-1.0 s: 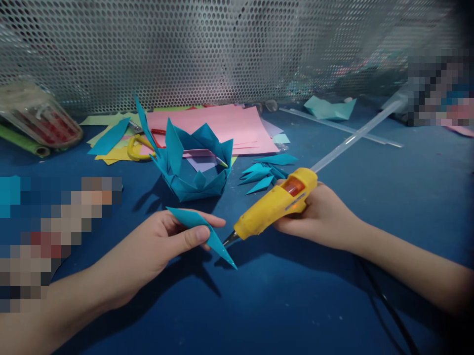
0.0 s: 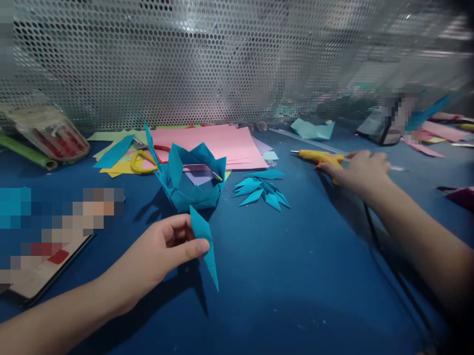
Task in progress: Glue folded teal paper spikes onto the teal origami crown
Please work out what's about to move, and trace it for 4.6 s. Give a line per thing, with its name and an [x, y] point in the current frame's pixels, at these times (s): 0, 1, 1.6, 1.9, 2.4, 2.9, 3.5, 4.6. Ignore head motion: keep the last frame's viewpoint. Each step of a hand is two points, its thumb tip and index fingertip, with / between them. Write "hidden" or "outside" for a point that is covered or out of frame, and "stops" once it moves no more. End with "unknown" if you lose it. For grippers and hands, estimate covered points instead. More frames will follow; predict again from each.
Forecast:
folded teal paper spike: [205, 244] [239, 137] [219, 165] [219, 165] [221, 166] [221, 169] [224, 169] [219, 172]
left hand: [218, 245]/[205, 246] [183, 229]/[200, 236] [196, 249]/[216, 233] [196, 247]/[215, 235] [197, 247]/[215, 237] [194, 247]/[214, 236] [174, 222]/[181, 206] [176, 244]/[210, 241]
right hand: [318, 155]/[335, 159] [236, 143]/[240, 149] [222, 169]/[225, 171] [223, 168]/[227, 172] [223, 170]/[226, 174] [222, 187]/[212, 166] [224, 189]/[221, 181] [218, 196]/[220, 174]

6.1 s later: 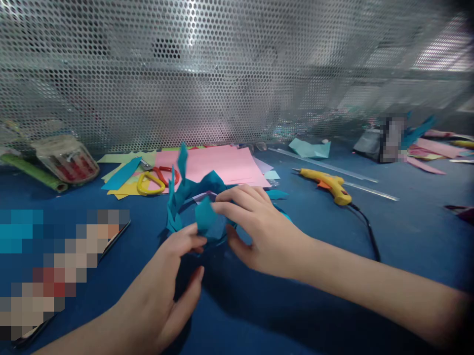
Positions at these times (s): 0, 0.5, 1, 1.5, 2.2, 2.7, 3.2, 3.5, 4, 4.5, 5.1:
yellow hot glue gun: [329, 182] [329, 182] [329, 182] [329, 182] [329, 182] [329, 182] [329, 182] [329, 182] [328, 182] [326, 175] [322, 163]
teal origami crown: [200, 209] [201, 216] [199, 219] [199, 219] [195, 214] [194, 211] [188, 215] stops
folded teal paper spike: [207, 219] [209, 220] [207, 221] [207, 221] [195, 238] [189, 210] [168, 217] stops
folded teal paper spike: hidden hidden hidden hidden hidden [256, 220] [259, 235] [244, 292] [227, 264] [232, 272] [231, 271]
left hand: [190, 265]/[205, 240] [195, 257]/[206, 254] [196, 259]/[203, 268] [194, 257]/[199, 268] [190, 245]/[199, 233] [187, 232]/[180, 231] [181, 254]/[157, 267] [240, 311]/[246, 300] [225, 279]/[223, 259] [226, 283]/[220, 276] [223, 280]/[217, 282]
right hand: [231, 226]/[206, 215] [207, 238]/[222, 254] [205, 242]/[220, 260] [203, 241]/[222, 259] [206, 245]/[199, 246] [265, 218]/[256, 217] [272, 233]/[269, 245] [249, 294]/[256, 305] [322, 191]/[361, 200] unknown

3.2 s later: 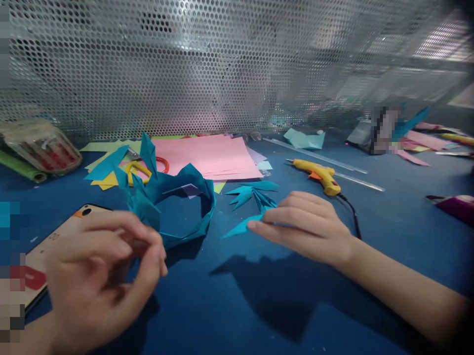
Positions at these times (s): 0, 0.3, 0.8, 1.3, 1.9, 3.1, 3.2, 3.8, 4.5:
yellow hot glue gun: [318, 173] [318, 173] [318, 173] [316, 166] [312, 153] [265, 236] [264, 237] [271, 238] [267, 246]
folded teal paper spike: [244, 227] [226, 283] [212, 256] [216, 263] [215, 263] [209, 258] [209, 259] [212, 256] [214, 257]
left hand: [160, 248]/[129, 263] [221, 301]/[228, 291] [208, 271]/[208, 251] [209, 274]/[204, 268] [207, 272]/[201, 274] stops
right hand: [258, 225]/[254, 236] [230, 286]/[238, 296] [312, 182]/[348, 191] unknown

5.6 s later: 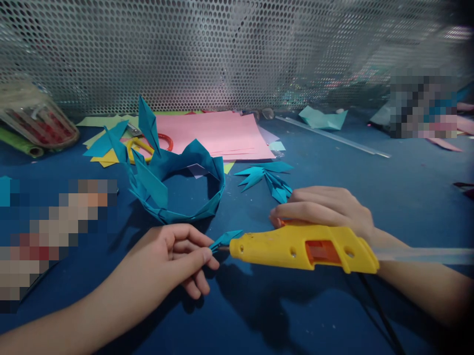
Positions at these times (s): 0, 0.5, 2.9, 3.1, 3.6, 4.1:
yellow hot glue gun: [304, 248] [295, 246] [330, 155] [331, 156] [331, 160] [331, 160]
folded teal paper spike: [225, 240] [224, 239] [227, 244] [228, 243] [233, 248] [228, 256]
left hand: [219, 252]/[212, 251] [218, 254]/[212, 253] [217, 251]/[216, 249] [218, 250]/[217, 247] [221, 263]/[219, 250] [216, 267]/[218, 243]
right hand: [289, 229]/[275, 219] [282, 225]/[271, 219] [322, 153]/[331, 145] [288, 162]/[285, 161] [234, 255]/[218, 241] [227, 256]/[224, 253]

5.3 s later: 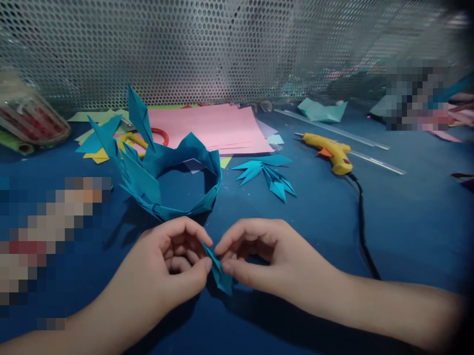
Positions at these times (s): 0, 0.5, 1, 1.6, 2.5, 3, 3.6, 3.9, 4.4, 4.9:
folded teal paper spike: [218, 269] [219, 274] [221, 275] [219, 258] stops
left hand: [214, 264]/[209, 253] [214, 271]/[211, 262] [217, 267]/[208, 266] [216, 265]/[199, 262] [210, 258]/[196, 253] [213, 260]/[197, 253] [215, 261]/[199, 256] [216, 267]/[200, 262] [215, 261]/[199, 254] [216, 262]/[200, 253]
right hand: [218, 271]/[216, 261] [221, 282]/[219, 255] [224, 281]/[223, 252] [220, 272]/[218, 242] [217, 279]/[215, 245] [216, 274]/[215, 252] [226, 267]/[216, 245] [218, 268]/[212, 248] [219, 278]/[212, 247] [227, 270]/[210, 249]

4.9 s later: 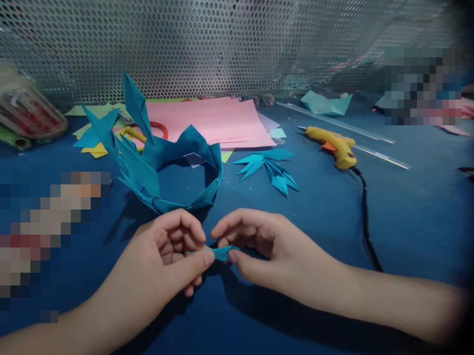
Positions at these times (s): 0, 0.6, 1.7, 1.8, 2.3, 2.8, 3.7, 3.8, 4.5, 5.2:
folded teal paper spike: [221, 253] [223, 254] [232, 251] [232, 252] [232, 248] [231, 245] [229, 243] [227, 240] [229, 238] [230, 233]
left hand: [217, 256]/[201, 247] [216, 258]/[202, 249] [225, 248]/[216, 243] [226, 249]/[215, 244] [226, 246]/[213, 242] [216, 235]/[209, 237] [224, 251]/[224, 230] [220, 243]/[223, 222] [219, 241]/[222, 217] [219, 247]/[220, 228]
right hand: [228, 264]/[211, 243] [220, 263]/[211, 250] [232, 215]/[236, 233] [241, 208]/[247, 235] [232, 222]/[223, 228] [228, 224]/[227, 228] [224, 245]/[223, 222] [229, 242]/[227, 220] [242, 249]/[216, 221] [226, 243]/[230, 204]

